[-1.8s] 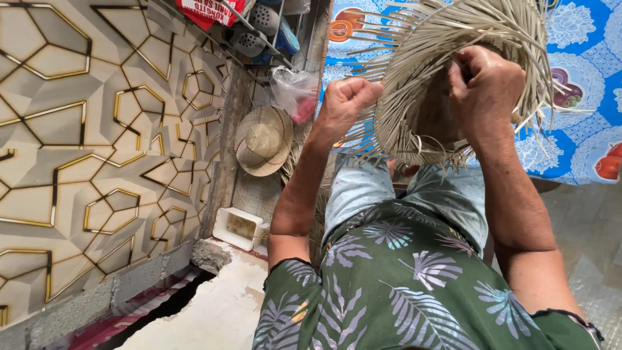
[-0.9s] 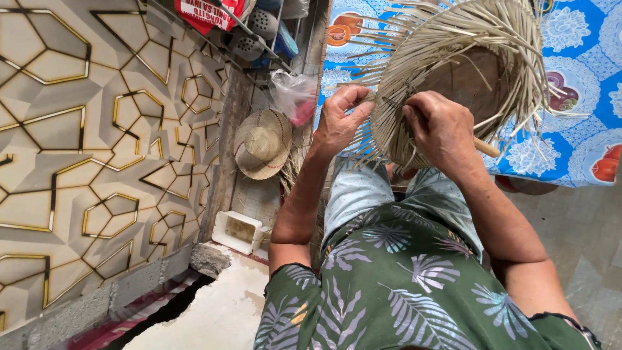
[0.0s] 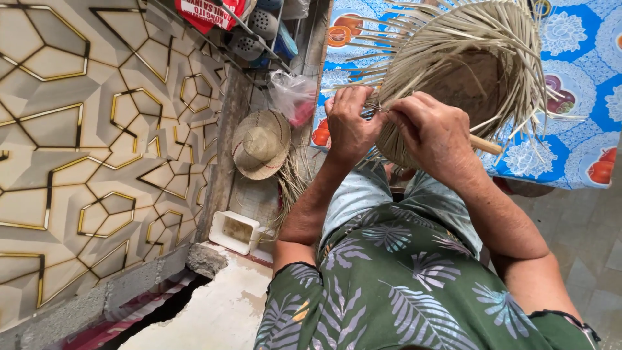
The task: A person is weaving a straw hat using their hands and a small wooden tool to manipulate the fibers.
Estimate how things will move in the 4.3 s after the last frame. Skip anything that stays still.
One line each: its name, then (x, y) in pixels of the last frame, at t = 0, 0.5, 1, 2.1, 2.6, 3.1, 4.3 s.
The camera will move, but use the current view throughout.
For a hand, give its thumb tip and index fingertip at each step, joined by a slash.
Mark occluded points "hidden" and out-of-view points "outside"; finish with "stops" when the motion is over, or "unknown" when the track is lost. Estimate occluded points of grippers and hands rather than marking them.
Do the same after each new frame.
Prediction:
wooden-handled weaving tool: (479, 144) (502, 113) (501, 101) (498, 75) (493, 67) (491, 72) (497, 66)
left hand: (390, 108)/(373, 93) (373, 99)/(374, 92) (371, 98)/(374, 92) (372, 98)/(377, 91) (374, 100)/(380, 90) (360, 105)/(365, 86) (373, 105)/(364, 113)
right hand: (390, 111)/(391, 112) (412, 101)/(413, 98) (409, 99)/(413, 101) (402, 92)/(411, 96) (398, 94)/(402, 95) (395, 95)/(400, 95) (403, 93)/(395, 92)

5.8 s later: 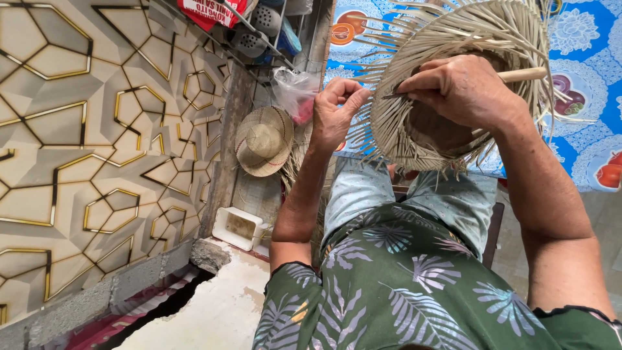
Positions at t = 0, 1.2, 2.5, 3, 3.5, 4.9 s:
wooden-handled weaving tool: (510, 76) (501, 70) (508, 63) (510, 61) (516, 65) hidden
left hand: (366, 91)/(363, 95) (356, 113)/(355, 108) (371, 106)/(358, 118) (371, 106)/(362, 118) (374, 102)/(369, 111) (394, 97)/(388, 94)
right hand: (410, 94)/(399, 91) (404, 95)/(399, 94) (412, 92)/(394, 93) (414, 91)/(394, 92) (420, 93)/(396, 93) (400, 102)/(399, 91)

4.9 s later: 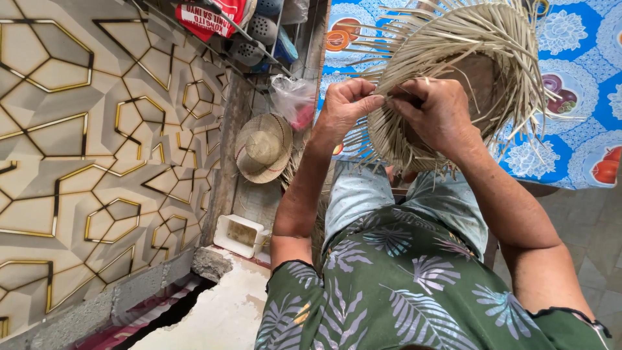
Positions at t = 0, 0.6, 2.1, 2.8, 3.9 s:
wooden-handled weaving tool: hidden (533, 116) (491, 144) (493, 143) (503, 103)
left hand: (389, 100)/(382, 97) (382, 105)/(363, 112) (374, 109)/(374, 106) (374, 109)/(373, 106) (369, 102)/(372, 96)
right hand: (394, 104)/(393, 94) (461, 63)/(462, 64) (409, 112)/(410, 108) (410, 111)/(412, 108) (408, 102)/(411, 100)

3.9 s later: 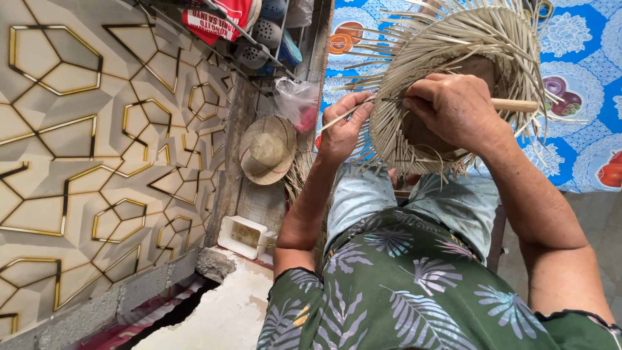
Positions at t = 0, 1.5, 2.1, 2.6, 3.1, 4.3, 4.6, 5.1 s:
wooden-handled weaving tool: (503, 104) (487, 64) (489, 72) (494, 70) (496, 67) (504, 65) (508, 89) (485, 105)
left hand: (370, 104)/(373, 98) (377, 102)/(381, 96) (374, 129)/(373, 126) (377, 107)/(373, 110) (372, 109)/(366, 98) (375, 104)/(370, 89) (373, 99)/(366, 99) (374, 99)/(369, 96)
right hand: (408, 103)/(411, 101) (395, 97)/(393, 96) (393, 98)/(398, 96) (398, 95)/(400, 97) (399, 95)/(401, 96) (407, 96)/(395, 93) (394, 113)/(390, 89) (406, 104)/(400, 95)

